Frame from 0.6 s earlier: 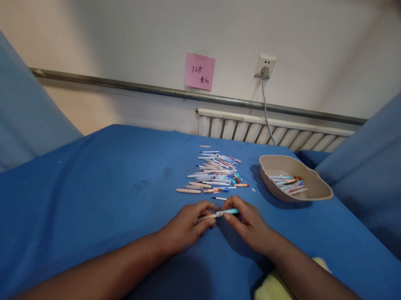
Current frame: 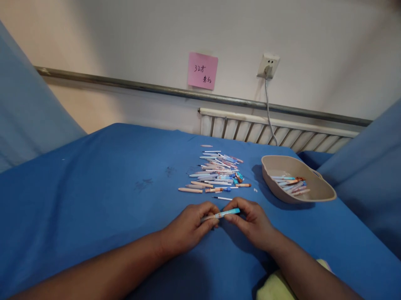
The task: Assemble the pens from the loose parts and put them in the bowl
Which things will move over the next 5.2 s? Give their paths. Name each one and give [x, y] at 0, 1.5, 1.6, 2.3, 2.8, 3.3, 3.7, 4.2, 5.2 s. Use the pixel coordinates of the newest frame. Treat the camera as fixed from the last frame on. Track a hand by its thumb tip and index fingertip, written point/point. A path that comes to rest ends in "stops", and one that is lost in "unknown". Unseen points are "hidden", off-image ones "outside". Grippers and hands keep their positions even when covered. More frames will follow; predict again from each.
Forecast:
white pen lower barrel with refill: [209, 217] [212, 221] [212, 222] [210, 216] [214, 212] [206, 211] [208, 207] [212, 212] [201, 211]
light blue pen upper barrel: [230, 212] [232, 221] [225, 223] [230, 217] [233, 214] [231, 215] [234, 211] [234, 206] [214, 188]
left hand: [217, 222]/[220, 223] [218, 224]/[222, 208] [218, 226]/[223, 209] [216, 221]/[220, 205] [216, 211]/[216, 213] [215, 214]/[214, 213] [214, 212]/[213, 210] [214, 216]/[214, 216] [211, 201]/[209, 201]
right hand: [225, 215]/[226, 217] [223, 221]/[226, 228] [224, 219]/[228, 232] [223, 221]/[225, 218] [227, 215]/[227, 219] [228, 215]/[229, 221] [229, 211]/[230, 215] [227, 211]/[228, 209] [255, 180]/[254, 184]

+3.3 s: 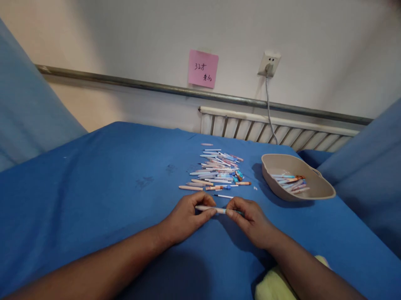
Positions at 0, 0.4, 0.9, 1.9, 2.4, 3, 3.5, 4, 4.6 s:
white pen lower barrel with refill: [207, 208] [208, 204] [212, 209] [202, 208] [200, 206] [208, 198] [207, 199] [203, 198] [203, 199]
light blue pen upper barrel: [231, 212] [234, 208] [234, 203] [214, 186] [210, 183] [217, 187] [220, 194] stops
left hand: [215, 211]/[214, 210] [215, 209]/[213, 207] [214, 214]/[214, 213] [212, 198]/[210, 199] [211, 192]/[206, 194] [216, 197]/[213, 196] [216, 200]/[214, 200] [213, 198]/[214, 196] [211, 201]/[214, 201]
right hand: [228, 212]/[229, 218] [229, 209]/[230, 212] [227, 208]/[228, 206] [255, 178]/[254, 182] [248, 190]/[246, 191] [233, 191]/[226, 187] [239, 192]/[236, 191] [241, 184]/[235, 188] [236, 192]/[231, 196]

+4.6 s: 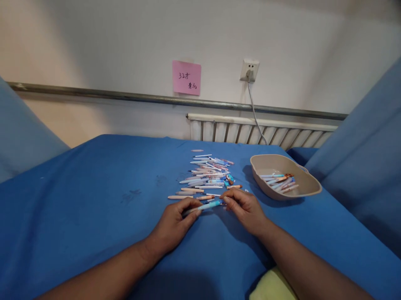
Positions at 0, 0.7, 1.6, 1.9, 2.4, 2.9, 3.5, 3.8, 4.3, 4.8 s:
white pen lower barrel with refill: [193, 210] [194, 211] [192, 210] [193, 210] [193, 211] [193, 212] [194, 213] [195, 214] [196, 216] [200, 220]
light blue pen upper barrel: [211, 204] [212, 206] [210, 205] [211, 205] [211, 206] [212, 207] [213, 209] [214, 209] [214, 211] [215, 213]
small white plastic pen part: [238, 211] [238, 211] [238, 211] [237, 211] [235, 210] [236, 207] [226, 201] [223, 204] stops
left hand: [201, 211]/[205, 210] [202, 212]/[205, 212] [202, 211]/[204, 210] [202, 211]/[204, 211] [202, 212]/[205, 212] [202, 212]/[205, 213] [203, 213]/[206, 214] [204, 215]/[206, 216] [205, 216]/[206, 217] [210, 220]/[208, 220]
right hand: [225, 199]/[221, 203] [223, 201]/[222, 204] [232, 204]/[241, 210] [236, 214]/[240, 214] [238, 212]/[240, 213] [239, 204]/[241, 208] [227, 198]/[230, 207] [223, 203]/[230, 211] [223, 205]/[230, 213] [224, 204]/[232, 217]

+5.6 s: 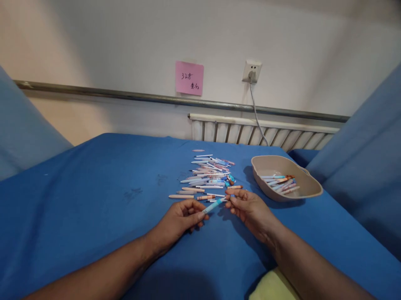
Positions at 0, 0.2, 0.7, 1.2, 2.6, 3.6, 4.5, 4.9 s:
white pen lower barrel with refill: [200, 214] [199, 214] [201, 215] [199, 218] [197, 214] [200, 216] [193, 206] [194, 205]
light blue pen upper barrel: [214, 205] [213, 205] [216, 207] [215, 210] [211, 208] [212, 218] [206, 197] [206, 196]
small white plastic pen part: [226, 198] [225, 198] [226, 200] [224, 204] hidden [212, 208] stops
left hand: [209, 215]/[206, 215] [208, 214]/[206, 213] [209, 217]/[207, 216] [210, 219]/[208, 218] [207, 215]/[204, 213] [207, 219]/[209, 218] [201, 207]/[202, 203] [203, 206]/[203, 203]
right hand: [228, 198]/[229, 193] [229, 195]/[229, 194] [227, 198]/[228, 205] [226, 202]/[232, 212] [231, 220]/[231, 217] [238, 200]/[234, 194] [248, 192]/[247, 191] [247, 191]/[246, 190]

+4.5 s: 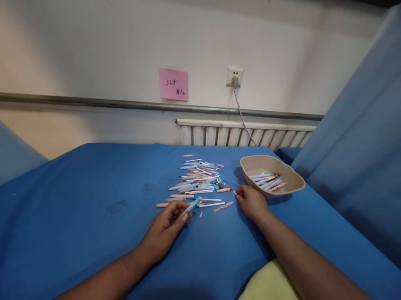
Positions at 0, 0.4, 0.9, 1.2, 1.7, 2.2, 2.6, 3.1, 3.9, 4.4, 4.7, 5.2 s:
white pen lower barrel with refill: [182, 215] [183, 214] [182, 214] [183, 215] [185, 223] [186, 224] [188, 225] [187, 225] [189, 228] stops
light blue pen upper barrel: [194, 204] [195, 204] [195, 204] [196, 205] [202, 214] [202, 215] [199, 221] [200, 223] [205, 223] stops
small white plastic pen part: [236, 193] [235, 194] [234, 194] [231, 190] [219, 203] [217, 206] [216, 210] [213, 212] [213, 219] stops
left hand: [190, 216]/[191, 211] [191, 214]/[192, 211] [191, 214]/[191, 211] [191, 215]/[192, 211] [195, 224]/[197, 223] [195, 224]/[198, 225] [193, 228]/[196, 225] [194, 229]/[198, 225] [196, 230]/[199, 230] stops
right hand: [238, 195]/[237, 194] [237, 194]/[236, 193] [238, 195]/[237, 196] [233, 189]/[233, 193] [220, 203]/[219, 203] [217, 206]/[216, 204] [215, 209]/[217, 209] [214, 212]/[211, 212] [212, 219]/[215, 224] [213, 216]/[216, 219] [217, 218]/[217, 220] [221, 222]/[215, 226]

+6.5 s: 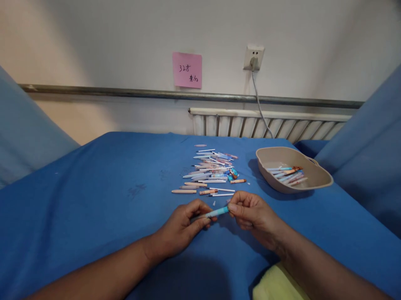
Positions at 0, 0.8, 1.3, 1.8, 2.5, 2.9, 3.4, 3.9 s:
right hand: [229, 206]/[234, 211] [229, 203]/[234, 208] [229, 205]/[233, 209] [228, 204]/[232, 208] [226, 199]/[232, 205] [224, 200]/[230, 206] [221, 206]/[231, 210] [231, 196]/[234, 202]

